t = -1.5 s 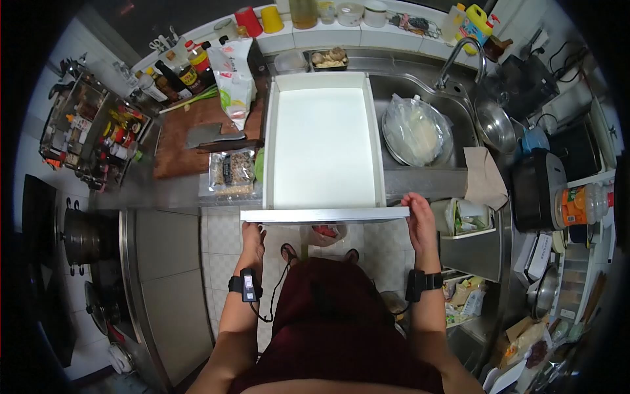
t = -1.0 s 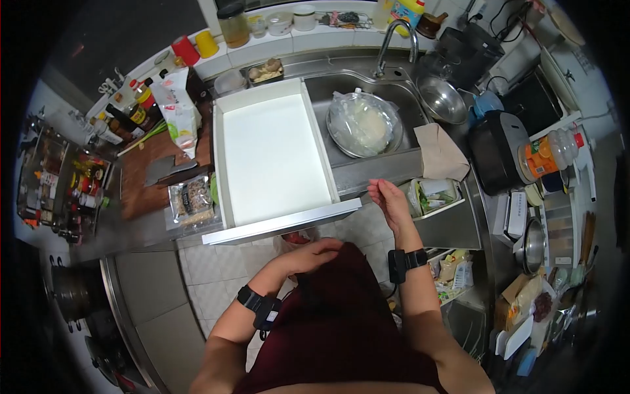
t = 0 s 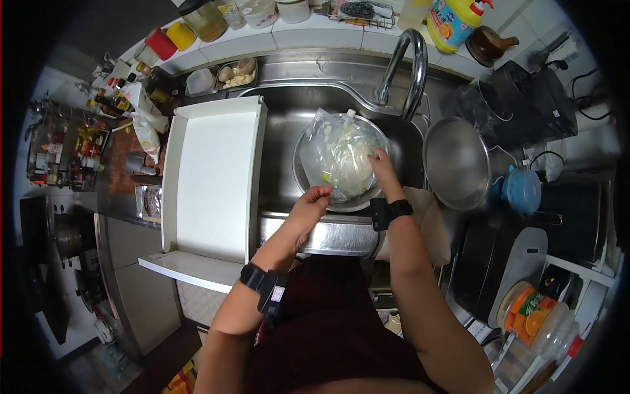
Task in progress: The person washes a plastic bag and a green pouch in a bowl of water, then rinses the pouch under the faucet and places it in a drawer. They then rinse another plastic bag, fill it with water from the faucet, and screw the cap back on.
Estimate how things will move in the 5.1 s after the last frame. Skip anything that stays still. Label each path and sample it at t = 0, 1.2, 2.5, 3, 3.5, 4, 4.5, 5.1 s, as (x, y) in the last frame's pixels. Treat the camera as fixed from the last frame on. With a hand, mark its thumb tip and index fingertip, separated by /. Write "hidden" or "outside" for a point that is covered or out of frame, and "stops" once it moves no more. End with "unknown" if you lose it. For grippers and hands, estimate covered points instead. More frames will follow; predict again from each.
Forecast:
clear plastic zip bag: (341, 155) (346, 159) (330, 165) (331, 164) (339, 173) (337, 178) (341, 172) (351, 187)
left hand: (331, 198)/(334, 190) (327, 175)/(320, 162) (327, 161)/(333, 154) (321, 158)/(329, 149) (357, 194)/(344, 155) (327, 166)/(333, 156) (320, 160)/(326, 151) (357, 185)/(364, 180)
right hand: (366, 156)/(373, 149) (370, 166)/(377, 164) (347, 180)/(347, 159) (335, 188)/(354, 162) (361, 167)/(367, 159) (366, 174)/(374, 163) (366, 172)/(373, 170) (369, 187)/(378, 166)

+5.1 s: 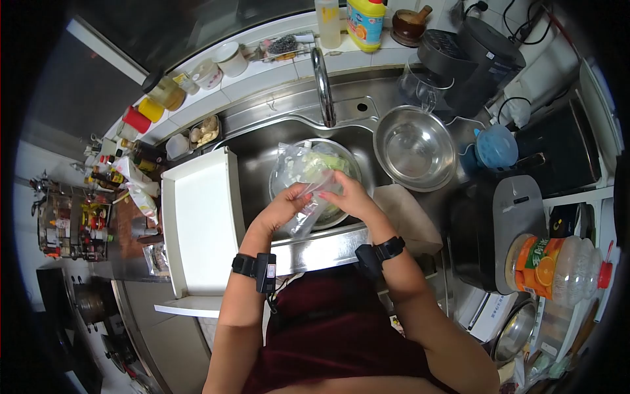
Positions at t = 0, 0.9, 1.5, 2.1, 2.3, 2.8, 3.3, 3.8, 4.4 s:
clear plastic zip bag: (311, 200) (405, 174) stops
clear plastic bag: hidden (311, 175) (310, 180) (313, 177) (315, 173) (314, 166) (320, 160) (331, 170) (400, 184)
left hand: (312, 196)/(319, 190) (308, 198)/(300, 196) (295, 187)/(295, 191) (295, 186)/(284, 182) (295, 172)/(307, 181) (295, 163)/(299, 150) (304, 165)/(311, 160) (301, 183)/(302, 185) (368, 200)/(370, 204)
right hand: (322, 195)/(326, 174) (332, 177)/(335, 168) (326, 174)/(334, 164) (333, 171)/(336, 163) (327, 162)/(328, 163) (336, 152)/(340, 148) (352, 140)/(348, 141) (367, 131)/(362, 130) (437, 148)/(443, 145)

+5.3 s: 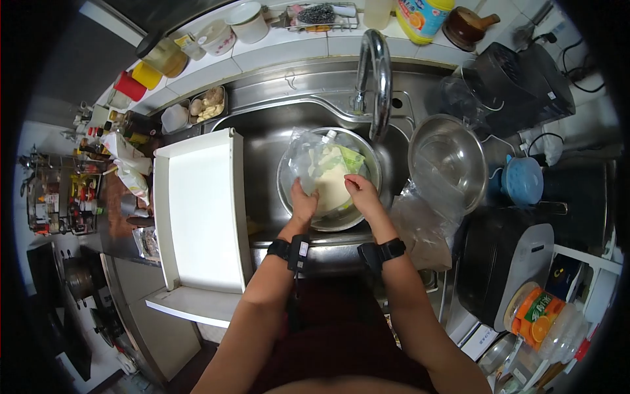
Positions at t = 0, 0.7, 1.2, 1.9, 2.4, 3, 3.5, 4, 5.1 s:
clear spouted pouch of pale powder: (330, 178) (331, 176) (331, 184) (347, 158) (358, 148) (370, 164) (374, 164) (379, 163) (367, 173)
left hand: (318, 186)/(305, 177) (315, 165)/(320, 160) (316, 161)/(321, 152) (330, 157)/(334, 151) (332, 178)/(330, 173) (339, 175)/(343, 169) (346, 175)/(346, 164) (343, 171)/(346, 163) (333, 169)/(315, 164)
right hand: (346, 182)/(345, 177) (333, 130)/(356, 110) (309, 130)/(325, 111) (381, 165)/(381, 164) (382, 164)/(385, 164) (369, 183)/(373, 168) (376, 180)/(378, 166) (378, 178)/(381, 163) (366, 191)/(367, 176)

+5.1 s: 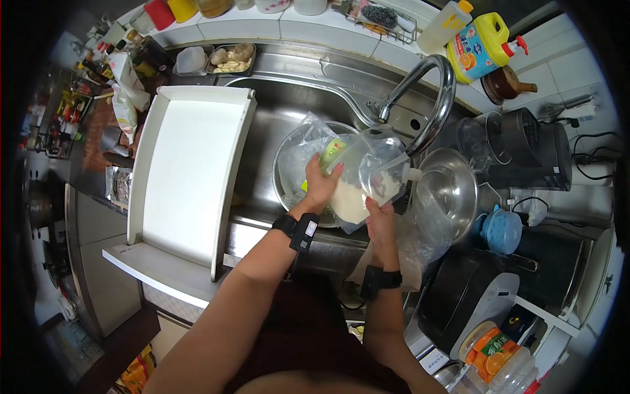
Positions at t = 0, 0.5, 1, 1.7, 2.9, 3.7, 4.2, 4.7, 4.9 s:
clear spouted pouch of pale powder: (367, 180) (352, 186) (360, 172) (343, 164) (364, 175) (350, 149) (349, 143) (349, 153) (346, 154)
left hand: (339, 166)/(322, 155) (336, 160)/(338, 163) (363, 187)/(337, 152) (334, 169)/(338, 159) (353, 159)/(377, 163) (357, 175)/(356, 155) (359, 167)/(360, 154) (349, 177)/(351, 162) (344, 178)/(346, 164)
right hand: (369, 198)/(372, 183) (383, 187)/(376, 184) (386, 185)/(377, 178) (332, 200)/(334, 175) (384, 168)/(389, 164) (375, 177)/(377, 179) (356, 178)/(374, 180) (386, 178)/(384, 173) (389, 174)/(384, 174)

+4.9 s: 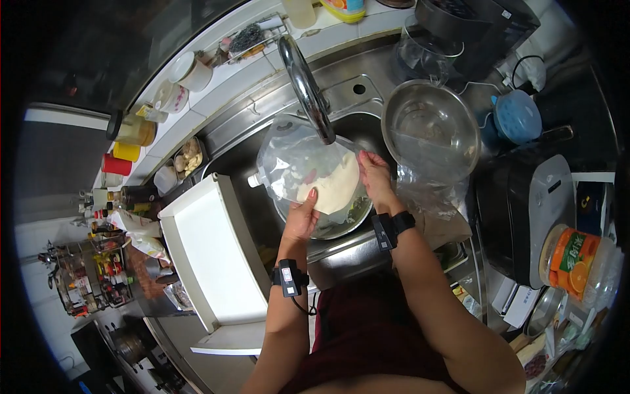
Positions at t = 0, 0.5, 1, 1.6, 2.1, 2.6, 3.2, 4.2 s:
clear spouted pouch of pale powder: (309, 167) (331, 167) (337, 174) (334, 170) (313, 179) (311, 163) (303, 168) (349, 166)
left hand: (315, 190)/(313, 176) (318, 182)/(318, 177) (312, 168)/(315, 166) (305, 171)/(309, 172) (293, 168)/(301, 162) (305, 170)/(306, 154) (295, 169)/(294, 159) (313, 182)/(322, 182)
right hand: (363, 152)/(360, 155) (355, 168)/(358, 165) (366, 165)/(366, 165) (365, 160)/(358, 162) (327, 205)/(319, 190) (307, 185)/(318, 155) (313, 226)/(323, 168) (379, 166)/(353, 159)

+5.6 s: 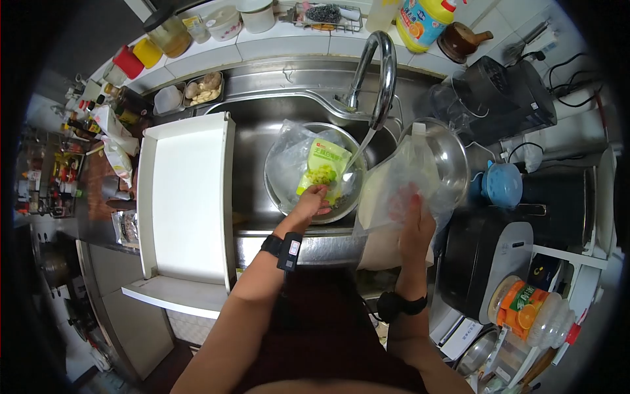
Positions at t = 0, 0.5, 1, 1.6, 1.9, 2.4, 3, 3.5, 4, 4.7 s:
clear spouted pouch of pale powder: (399, 185) (402, 185) (409, 182) (423, 175) (446, 176) (434, 183) stops
green raisin pouch: (324, 170) (328, 173) (329, 169) (331, 169) (344, 151) (349, 164) (330, 180) (335, 184) (337, 182) (340, 171)
left hand: (327, 190)/(328, 188) (320, 187)/(321, 185) (313, 181)/(312, 178) (321, 183)/(316, 182) (332, 170)/(335, 166) (333, 177)/(339, 171) (314, 161)/(320, 162) (327, 162)/(328, 164) (319, 158)/(321, 163) (320, 149)/(324, 151)
right hand: (415, 197)/(410, 185) (419, 196)/(409, 186) (422, 189)/(411, 182) (452, 183)/(435, 173) (476, 204)/(467, 183) (367, 178)/(374, 171) (344, 197)/(346, 186) (347, 162)/(348, 169) (363, 165)/(353, 170) (357, 164)/(349, 166)

